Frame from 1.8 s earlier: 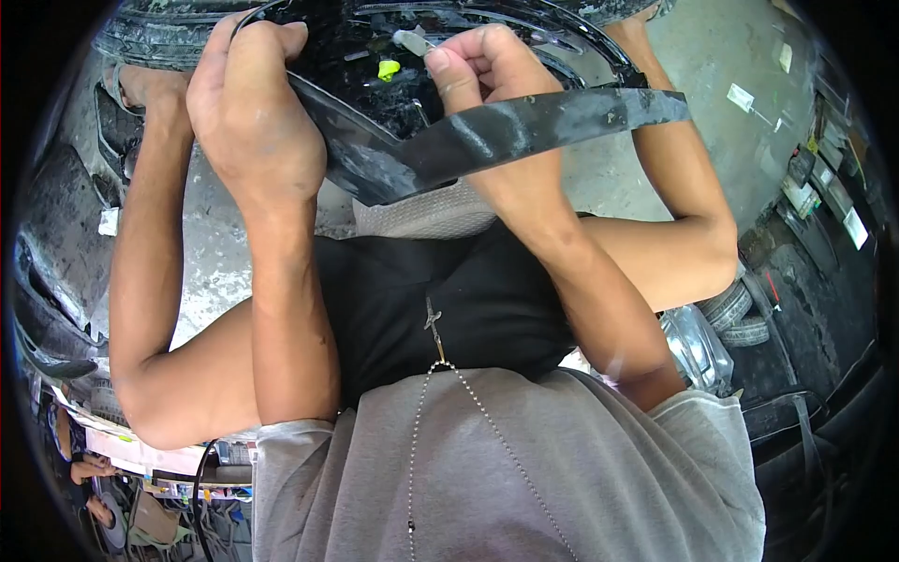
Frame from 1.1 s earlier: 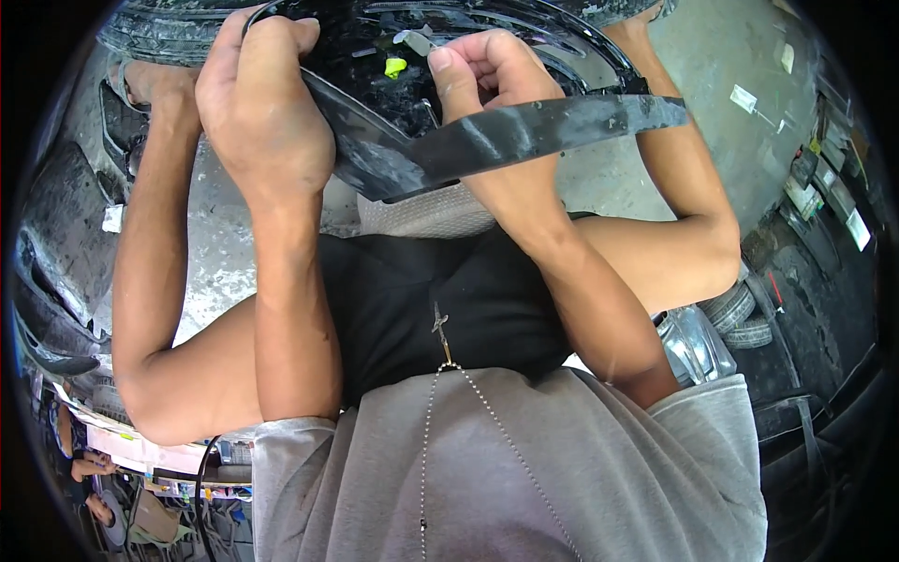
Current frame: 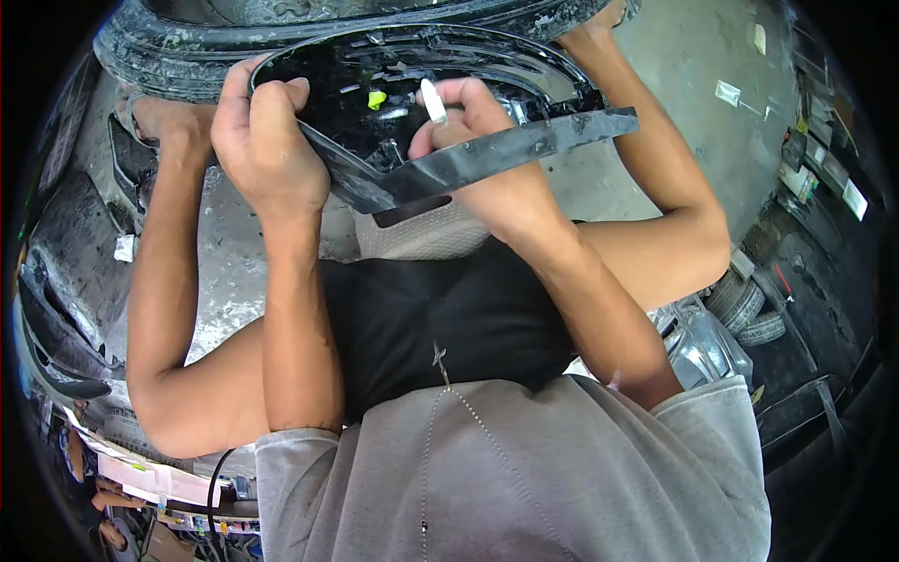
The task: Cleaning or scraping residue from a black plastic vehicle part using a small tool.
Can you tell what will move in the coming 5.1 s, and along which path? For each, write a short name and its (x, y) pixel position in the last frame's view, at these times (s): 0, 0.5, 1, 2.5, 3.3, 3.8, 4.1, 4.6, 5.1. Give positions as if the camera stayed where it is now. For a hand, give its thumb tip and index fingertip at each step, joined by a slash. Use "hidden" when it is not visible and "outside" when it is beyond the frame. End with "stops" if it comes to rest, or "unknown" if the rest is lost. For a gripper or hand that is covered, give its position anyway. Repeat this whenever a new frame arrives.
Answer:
black plastic vehicle part: (393, 115) (382, 121) (398, 121) (482, 216) (476, 171) (389, 141) (389, 124) (376, 120) (372, 137)
small metal scraper blade: (433, 101) (419, 89) hidden hidden hidden hidden hidden hidden hidden
left hand: (279, 85)/(295, 59) (291, 87)/(299, 72) (328, 89)/(314, 80) (519, 185)/(507, 60) (496, 117)/(478, 29) (382, 63)/outside (368, 46)/outside (365, 35)/outside (360, 27)/outside
right hand: (431, 104)/(416, 102) (421, 98)/(403, 119) (428, 77)/(425, 112) (468, 139)/(469, 143) (476, 100)/(471, 108) (368, 59)/(363, 76) (373, 39)/(369, 61) (361, 34)/(366, 59) (352, 86)/(334, 79)

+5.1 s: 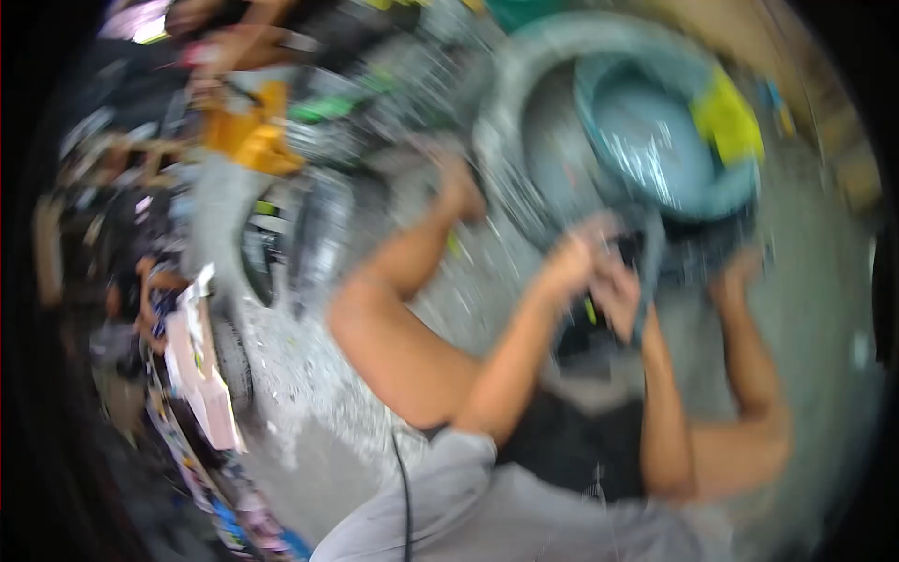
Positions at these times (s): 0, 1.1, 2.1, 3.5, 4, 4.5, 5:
black plastic vehicle part: (593, 309) (599, 323) (600, 314) (589, 314) (592, 316) (598, 329) (602, 311)
left hand: (610, 252)/(617, 221) (621, 234)/(632, 219) (595, 250)/(606, 213) stops
right hand: (595, 279)/(587, 272) (609, 308)/(608, 299) (609, 303)/(606, 294) (610, 294)/(620, 294) (604, 286)/(614, 289) (586, 294)/(588, 308) (609, 285)/(619, 281)

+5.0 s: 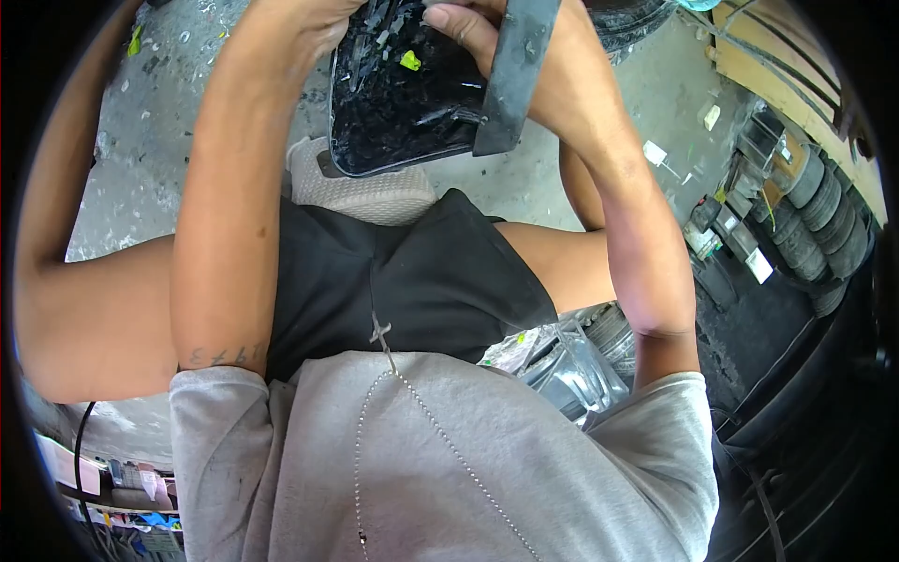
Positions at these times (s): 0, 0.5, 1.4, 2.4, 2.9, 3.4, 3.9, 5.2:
black plastic vehicle part: (419, 77) (412, 78) (405, 94) (415, 69) (405, 73) (411, 73) stops
right hand: (443, 27)/(463, 23) (418, 21)/(436, 21) (399, 28)/(420, 28) (445, 23)/(440, 10) (441, 9)/(452, 6) (425, 12)/(423, 2) (436, 3)/outside (434, 9)/(450, 2)

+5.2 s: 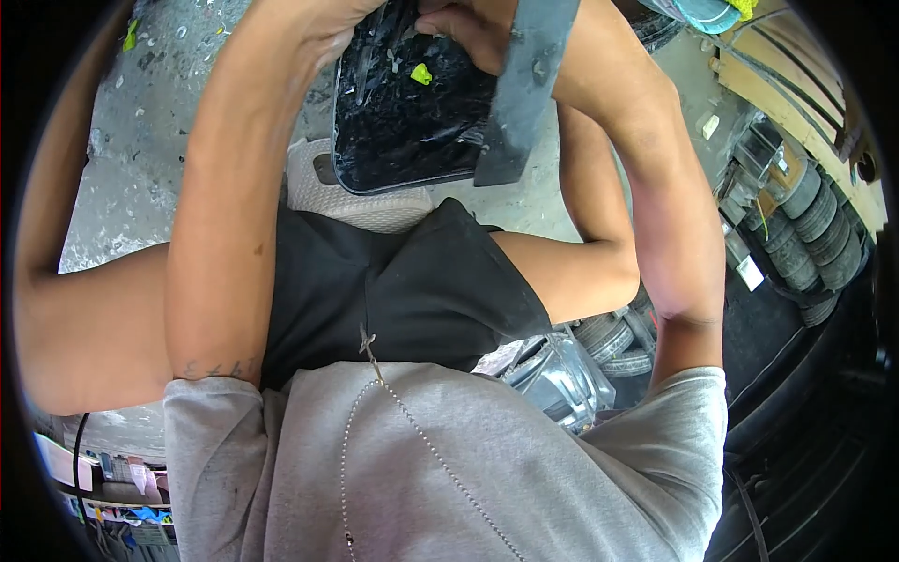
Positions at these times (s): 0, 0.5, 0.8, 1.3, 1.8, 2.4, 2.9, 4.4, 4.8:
black plastic vehicle part: (426, 87) (433, 70) (424, 65) (384, 49) (366, 54) (369, 53) (369, 52) (336, 78) (340, 64)
right hand: (448, 21)/(465, 15) (525, 31)/(509, 17) (475, 71)/(460, 34) (541, 15)/outside outside outside outside (402, 6)/(392, 0) outside

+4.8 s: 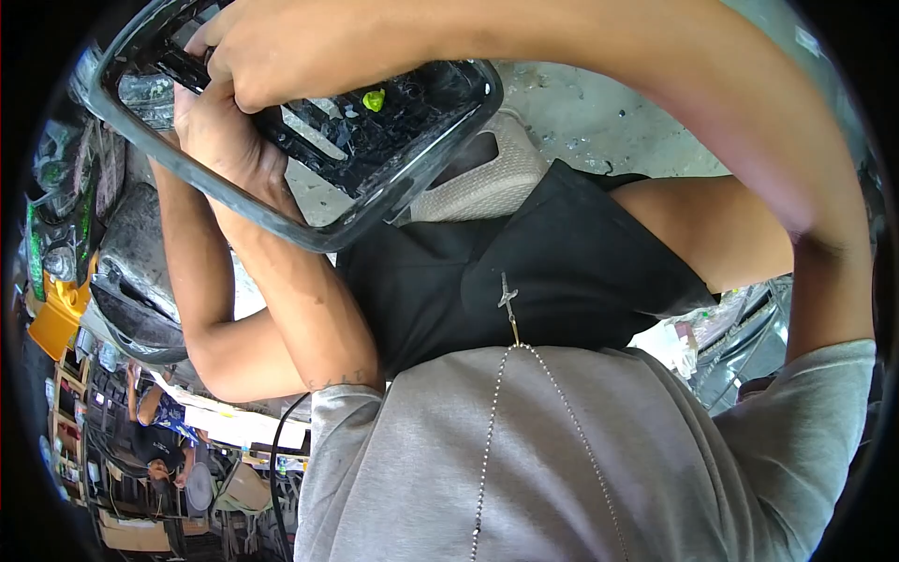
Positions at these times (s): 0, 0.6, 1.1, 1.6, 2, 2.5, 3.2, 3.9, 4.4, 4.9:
black plastic vehicle part: (344, 112) (283, 90) (259, 82) (258, 95) (260, 89) (260, 93) (269, 100) (246, 74) (242, 89) (238, 96)
small metal scraper blade: hidden (467, 254) (344, 128) (339, 131) (343, 131) (325, 143) (330, 156) (327, 74) (337, 73) (344, 72)
left hand: (214, 56)/(205, 26) (152, 128)/(163, 105) (147, 164)/(155, 130) (134, 174)/(147, 137) (127, 170)/(150, 121) (124, 176)/(142, 129) (146, 227)/(170, 134) (242, 133)/(208, 123) (253, 132)/(203, 131) (258, 142)/(229, 119)
right hand: (270, 89)/(275, 81) (513, 254)/(493, 210) (369, 162)/(374, 148) (356, 146)/(361, 170) (360, 155)/(365, 172) (337, 160)/(327, 188) (335, 163)/(320, 191) (343, 85)/(346, 116) (358, 87)/(359, 116) (361, 85)/(363, 110)

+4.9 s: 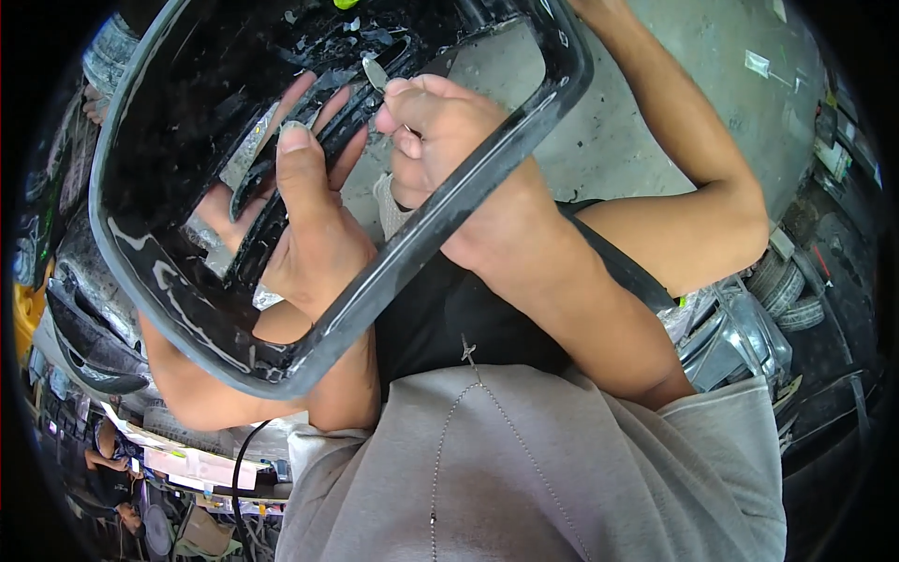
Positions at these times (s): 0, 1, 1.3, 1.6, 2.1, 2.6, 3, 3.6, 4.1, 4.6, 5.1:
black plastic vehicle part: (274, 73) (277, 70) (284, 71) (295, 50) (276, 36) (271, 52) (272, 65) (274, 72) (280, 64) (283, 66) (296, 61)
small metal scraper blade: (377, 76) (387, 74) (402, 60) (475, 40) (438, 61) (403, 86) (405, 50) (398, 51) (397, 55) (397, 46) (430, 0)
left hand: (292, 122)/(250, 99) (301, 118)/(226, 95) (311, 121)/(246, 93) (302, 102)/(252, 87) (260, 79)/(222, 70) (262, 97)/(231, 91) (269, 104)/(233, 101) (297, 111)/(238, 84) (304, 108)/(243, 88) (321, 115)/(259, 96) (346, 114)/(270, 75)
right hand: (389, 91)/(388, 116) (413, 80)/(395, 127) (414, 66)/(409, 109) (480, 73)/(453, 89) (483, 137)/(415, 100) (392, 112)/(383, 27) (426, 69)/(414, 36) (460, 120)/(423, 50) (466, 133)/(418, 49) (482, 120)/(411, 45) (492, 75)/(440, 2)

